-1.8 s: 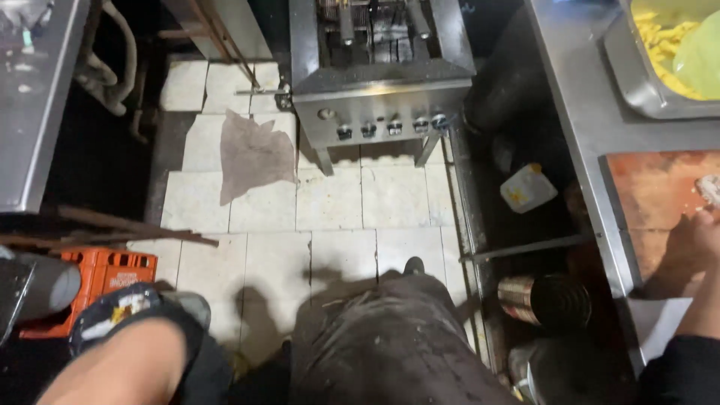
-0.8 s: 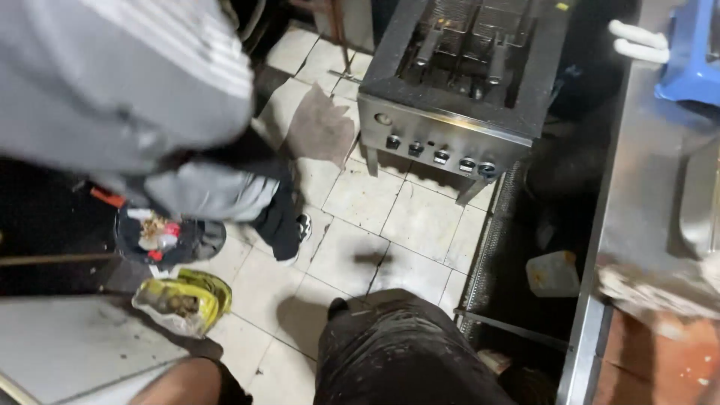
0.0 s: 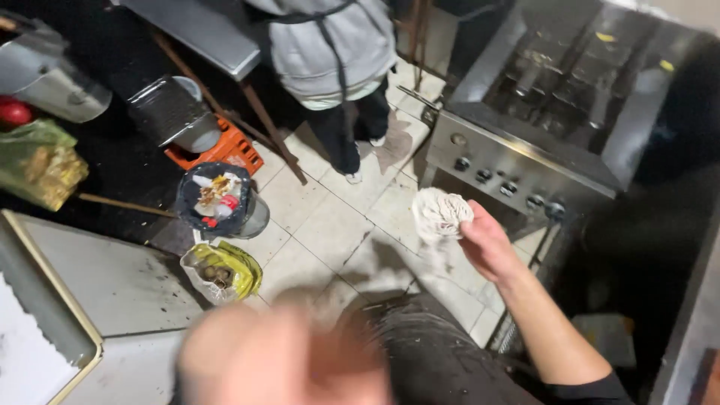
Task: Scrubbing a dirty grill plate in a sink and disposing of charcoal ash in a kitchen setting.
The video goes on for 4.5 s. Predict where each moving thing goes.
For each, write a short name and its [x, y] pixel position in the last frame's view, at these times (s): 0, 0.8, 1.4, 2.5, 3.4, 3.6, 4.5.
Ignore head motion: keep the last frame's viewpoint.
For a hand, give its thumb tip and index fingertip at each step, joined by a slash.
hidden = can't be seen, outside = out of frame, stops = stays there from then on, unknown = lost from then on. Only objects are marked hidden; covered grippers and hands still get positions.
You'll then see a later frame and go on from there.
white cleaning rag: [440, 216] [347, 219] [368, 215] [417, 200] [379, 71] outside outside
left hand: [366, 291]/[350, 220] [324, 244]/[328, 231] [347, 227]/[350, 219] [409, 203]/[397, 183] [370, 69]/[351, 55] [320, 17]/[284, 3] outside
right hand: [463, 223]/[452, 213] [366, 187]/[365, 187] [393, 178]/[409, 155] [469, 186]/[443, 192] [433, 151]/[426, 153] [429, 115]/[424, 122] [416, 10]/[412, 18]

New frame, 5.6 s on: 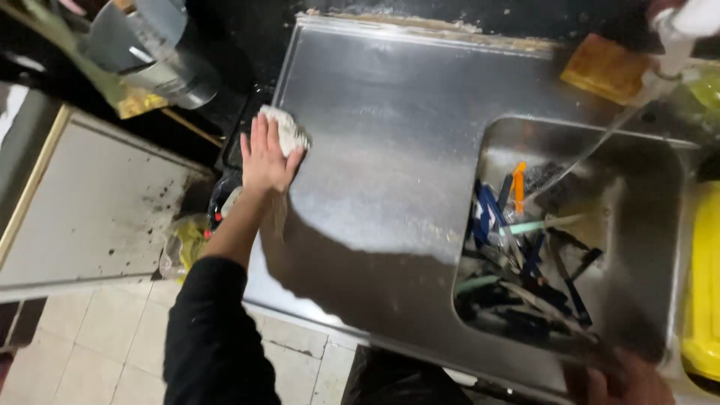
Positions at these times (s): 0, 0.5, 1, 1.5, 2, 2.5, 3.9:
white cleaning rag: [283, 133] [418, 164] [496, 53] [284, 199] [467, 249] [456, 205] [301, 297]
left hand: [303, 149]/[269, 119] [415, 200]/[424, 165] [511, 79]/[504, 42] [308, 223]/[292, 197] [474, 287]/[478, 251] [490, 237]/[468, 196] outside
right hand: [597, 368]/[623, 352] [597, 368]/[613, 356] [591, 362]/[605, 353] [584, 356]/[598, 349] [590, 365]/[604, 357] [588, 366]/[603, 355] [500, 247]/[523, 225]

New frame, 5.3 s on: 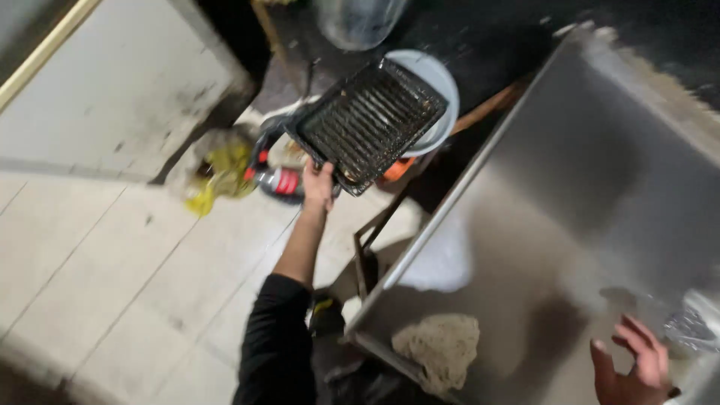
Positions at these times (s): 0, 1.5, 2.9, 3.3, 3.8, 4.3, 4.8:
white cleaning rag: [439, 347] [439, 347] [451, 304] [434, 290] [423, 301] [452, 290] [458, 281]
black ridged grill plate: [367, 124] [624, 204] stops
left hand: [330, 163]/[319, 152] [521, 293]/[500, 265] [469, 294]/[438, 273] [453, 290]/[423, 272] [449, 308]/[423, 288] [484, 287]/[471, 252] [500, 293]/[490, 253]
right hand: [597, 344]/[621, 333] outside [704, 389]/[715, 368] outside outside outside outside

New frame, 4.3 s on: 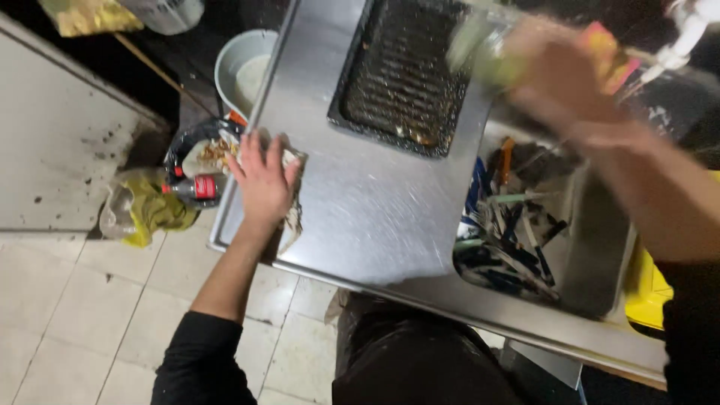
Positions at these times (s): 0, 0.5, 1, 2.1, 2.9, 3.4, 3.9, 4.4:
black ridged grill plate: [403, 74] [403, 74] [403, 74] [403, 74] [392, 71] [408, 64] [413, 73] [419, 66]
yellow dish soap bottle: [489, 56] [460, 46] [580, 163] [663, 86] stops
steel wool scourer: [540, 164] [540, 164] hidden [524, 142] [561, 112] [397, 77] [377, 65] [372, 77]
left hand: [298, 163]/[275, 138] [307, 161]/[284, 131] [460, 182]/[462, 157] [519, 138]/[524, 121] [395, 113]/[388, 99] [334, 74]/[328, 64] [337, 71]/[333, 62] [345, 70]/[339, 61]
right hand: [515, 104]/[522, 107] [464, 62]/[478, 48] [567, 180]/[590, 150] [548, 147]/[567, 114] [546, 122]/[573, 107] [402, 84]/[398, 66] [369, 62]/[371, 62] [366, 67]/[369, 69]

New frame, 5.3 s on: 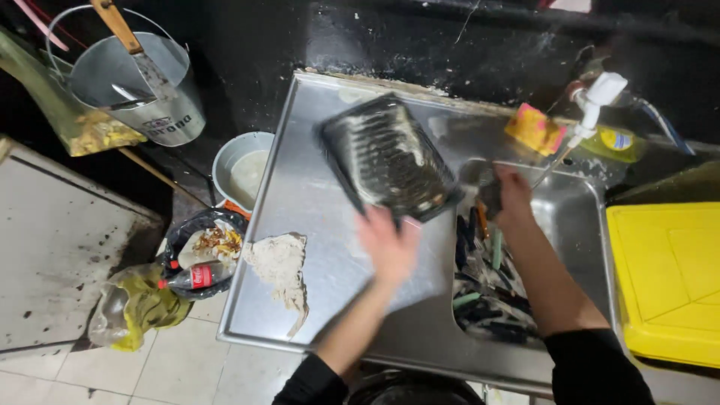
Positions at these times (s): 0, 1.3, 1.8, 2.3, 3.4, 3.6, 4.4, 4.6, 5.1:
black ridged grill plate: [388, 161] [398, 158] [400, 145] [400, 153] [394, 146] [400, 150] [405, 147] [404, 145] [410, 149]
steel wool scourer: [477, 175] [372, 136] [362, 164] [365, 122] [375, 99] [432, 107] [390, 149] [430, 107] [383, 98]
left hand: [416, 228]/[381, 206] [342, 172]/[331, 163] [348, 165]/[339, 156] [352, 166]/[343, 158] [348, 162]/[340, 158] [352, 163]/[343, 159] [405, 211]/[349, 167] [407, 211]/[351, 166] [411, 215]/[354, 169]
right hand: [498, 167]/[494, 166] [366, 141]/[366, 132] [362, 149]/[359, 145] [362, 122]/[361, 118] [381, 105]/[379, 96] [398, 106]/[398, 98] [400, 145]/[397, 143] [415, 129]/[413, 129] [376, 109]/[374, 102]

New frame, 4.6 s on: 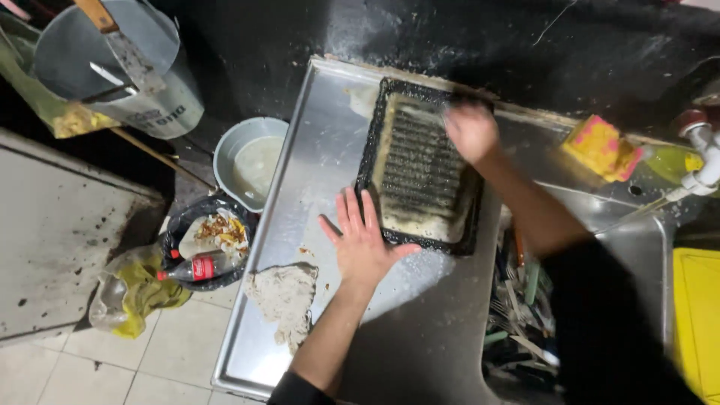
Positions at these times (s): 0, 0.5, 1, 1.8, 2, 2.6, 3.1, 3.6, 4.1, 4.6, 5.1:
black ridged grill plate: [424, 166] [431, 172] [424, 163] [433, 162] [426, 159] [433, 162] [447, 190] [474, 188] [462, 158] stops
steel wool scourer: [459, 117] [403, 101] [451, 223] [409, 94] [463, 116] [443, 119] [484, 201] [465, 182] [406, 108] [410, 171] [437, 114]
left hand: [421, 252]/[359, 194] [426, 258]/[362, 198] [424, 244]/[358, 187] [427, 245]/[362, 190] [425, 239]/[359, 187] [430, 244]/[366, 186] [380, 226]/[335, 174] [414, 207]/[371, 173] [441, 212]/[370, 163] [437, 215]/[373, 167] [443, 216]/[377, 166]
right hand: [438, 142]/[436, 142] [393, 115]/[392, 106] [443, 235]/[437, 229] [406, 113]/[403, 107] [448, 118]/[448, 109] [437, 131]/[432, 129] [466, 231]/[473, 197] [454, 205]/[458, 182] [401, 117]/[405, 93] [400, 175]/[398, 168] [426, 143]/[429, 140]

